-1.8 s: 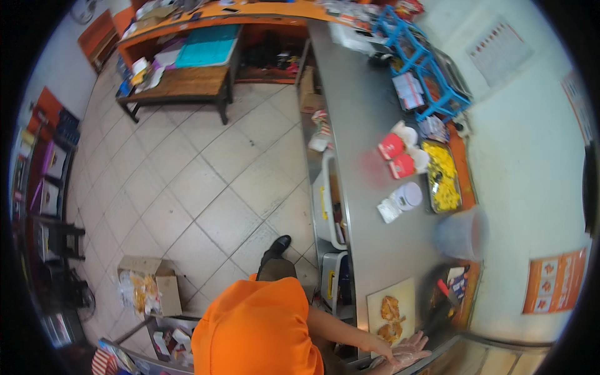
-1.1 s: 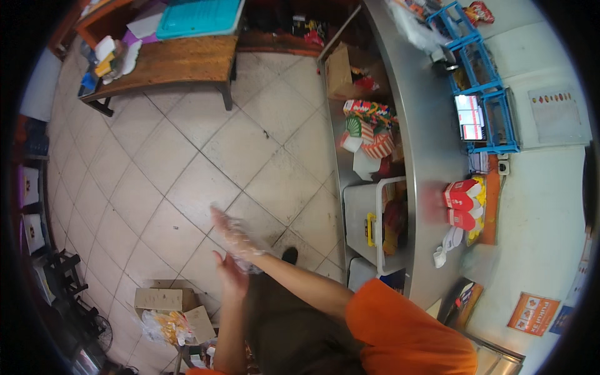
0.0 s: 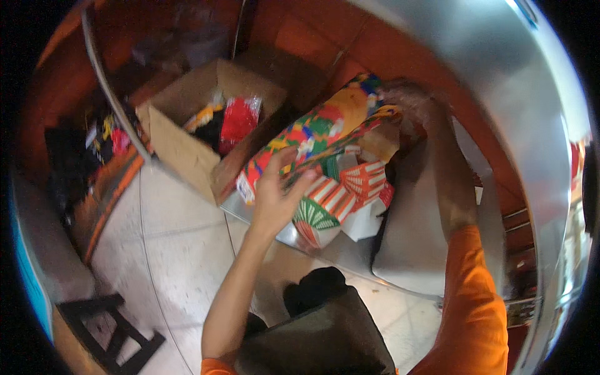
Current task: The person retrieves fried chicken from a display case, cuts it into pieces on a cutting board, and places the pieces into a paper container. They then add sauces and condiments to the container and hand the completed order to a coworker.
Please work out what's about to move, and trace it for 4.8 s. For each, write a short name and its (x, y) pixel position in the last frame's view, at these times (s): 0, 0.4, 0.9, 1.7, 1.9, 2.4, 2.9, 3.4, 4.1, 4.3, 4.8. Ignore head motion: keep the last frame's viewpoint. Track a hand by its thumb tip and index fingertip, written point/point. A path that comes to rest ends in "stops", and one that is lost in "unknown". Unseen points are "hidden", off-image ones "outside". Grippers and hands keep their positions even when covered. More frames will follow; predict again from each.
stack of colourful paper boxes: (314, 134) (292, 158) (275, 159) (183, 285) (188, 283) (213, 219) (259, 172) hidden hidden hidden hidden
colourful paper box: hidden hidden hidden (407, 167) (410, 186) (398, 183) (384, 193) outside (565, 294) (566, 289) hidden
left hand: (309, 177)/(287, 149) (344, 153)/(328, 89) (331, 137)/(300, 84) (216, 270)/(204, 240) (196, 297)/(189, 266) (232, 256)/(190, 225) (283, 221)/(224, 179) outside unknown
right hand: (376, 103)/(374, 98) (360, 119)/(356, 110) (340, 115)/(336, 104) (421, 172)/(421, 166) (421, 190)/(428, 183) (419, 190)/(418, 185) (395, 205)/(397, 196) outside unknown

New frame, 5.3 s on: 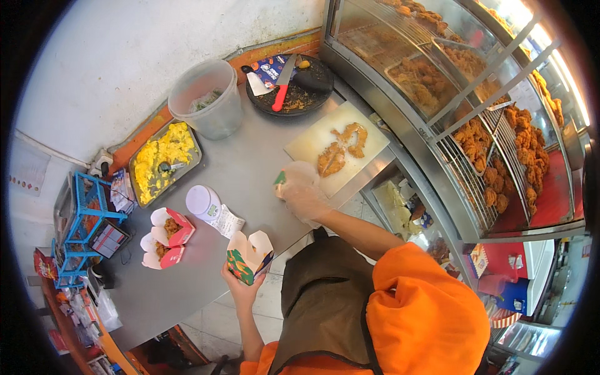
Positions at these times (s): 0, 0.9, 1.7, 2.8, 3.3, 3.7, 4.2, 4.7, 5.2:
colourful paper box: (248, 258) (335, 212) (343, 178) (325, 139) (235, 144) (244, 152) stops
colourful paper box: (295, 180) (286, 187) (286, 187) (286, 187) (286, 187) (286, 187) (281, 179) (321, 154) (336, 148)
portion of cut fried chicken: (331, 159) (328, 166) hidden (323, 148) (233, 148) (245, 153) stops
portion of cut fried chicken: (355, 139) (355, 139) (355, 139) (353, 144) (352, 137) (351, 136) (348, 138) (348, 139) (339, 150)
left hand: (264, 277)/(229, 261) (344, 242)/(305, 230) (352, 200)/(314, 184) (339, 162)/(294, 168) (249, 161)/(218, 166) (249, 214)/(223, 210) (301, 190)/(267, 190) (324, 180)/(289, 163) (346, 168)/(312, 154)
right hand: (284, 201)/(286, 192) (321, 181)/(318, 168) (339, 196)/(328, 194) (357, 165)/(340, 142) (346, 161)/(334, 146) (343, 161)/(332, 148) (341, 159)/(334, 149) (341, 154)/(337, 148) (337, 163)/(325, 160)

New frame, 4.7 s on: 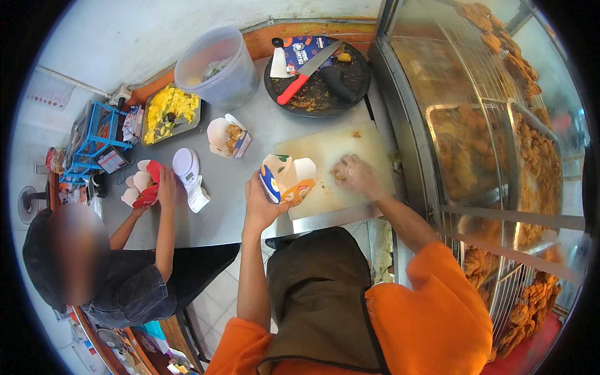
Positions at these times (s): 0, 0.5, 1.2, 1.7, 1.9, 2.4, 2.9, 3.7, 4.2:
colourful paper box: (287, 180) (310, 180) (283, 197) (285, 186) (240, 185) (234, 195) stops
portion of cut fried chicken: (341, 171) (321, 179) (289, 192) (284, 188) (239, 189) (241, 225) hidden hidden hidden
left hand: (290, 203)/(262, 169) (320, 201)/(294, 168) (304, 209)/(277, 194) (303, 197)/(273, 180) (262, 192)/(239, 183) (325, 284)/(336, 277) (316, 252)/(323, 235) outside/(418, 366) outside/(415, 374)
right hand: (336, 178)/(337, 168) (309, 194)/(303, 181) (358, 147)/(360, 137) (311, 177)/(305, 162) (340, 167)/(338, 150) (382, 274)/(390, 268) outside outside outside

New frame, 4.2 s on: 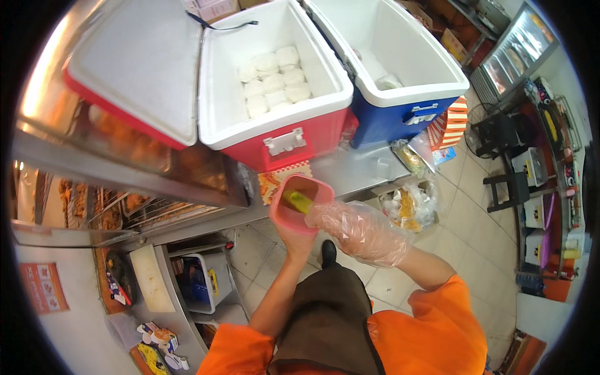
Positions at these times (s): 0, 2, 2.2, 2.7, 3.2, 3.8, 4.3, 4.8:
pink seasoning container: (301, 205) (285, 214) (294, 207) (303, 207) (291, 203) (248, 249) (189, 334) (172, 360)
lime green measuring spoon: (300, 202) (295, 220) (298, 207) (314, 197) (302, 210) (266, 231) (187, 314) (163, 337)
left hand: (328, 212)/(290, 186) (304, 219)/(263, 209) (309, 213)/(268, 201) (330, 212)/(291, 187) (304, 212)/(271, 199) (273, 243)/(229, 248) (204, 321)/(191, 338) (182, 347)/(177, 364)
right hand: (335, 229)/(318, 221) (305, 210)/(298, 204) (315, 206)/(307, 198) (347, 199)/(335, 200) (329, 209)/(318, 202) (288, 204)/(281, 201) (176, 294)/(176, 294) (147, 323)/(147, 322)

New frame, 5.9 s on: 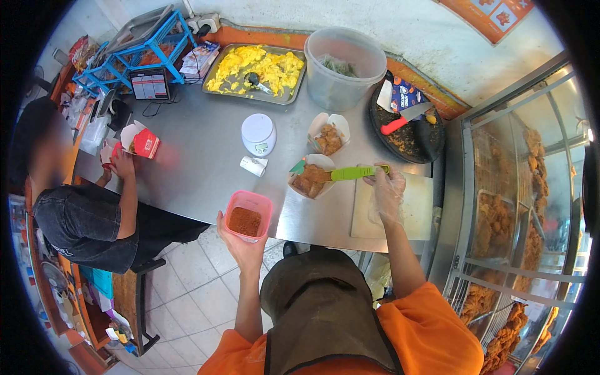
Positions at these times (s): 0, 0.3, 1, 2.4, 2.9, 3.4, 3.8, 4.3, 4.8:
pink seasoning container: (247, 217) (248, 217) (270, 215) outside outside outside hidden hidden hidden
lime green measuring spoon: (349, 173) (347, 170) (348, 168) outside (406, 368) hidden hidden hidden hidden
left hand: (264, 225)/(221, 212) (264, 226)/(220, 214) (279, 229)/(241, 210) outside/(397, 370) (324, 370)/(325, 361) outside outside outside outside
right hand: (377, 166)/(373, 163) (371, 165)/(369, 161) (380, 163)/(377, 160) outside outside outside outside outside outside

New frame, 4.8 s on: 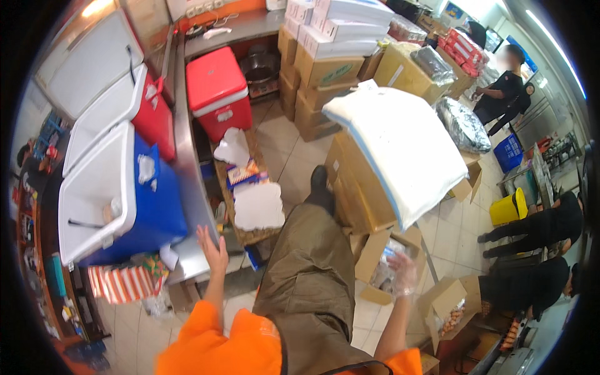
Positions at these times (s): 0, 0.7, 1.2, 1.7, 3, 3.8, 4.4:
green seasoning container: hidden (290, 2) (290, 2) (301, 10) (160, 151) outside outside
lime green measuring spoon: hidden outside outside hidden (103, 121) outside outside
left hand: (221, 238)/(205, 226) (231, 103)/(221, 105) (219, 104)/(209, 111) (249, 141)/(244, 150) (390, 195)/(410, 205) (314, 345)/(327, 368) outside
right hand: (415, 261)/(396, 255) (293, 29)/(295, 33) (264, 13)/(276, 10) (301, 11)/(302, 9) (136, 105)/(113, 114) (236, 371)/(228, 368) outside

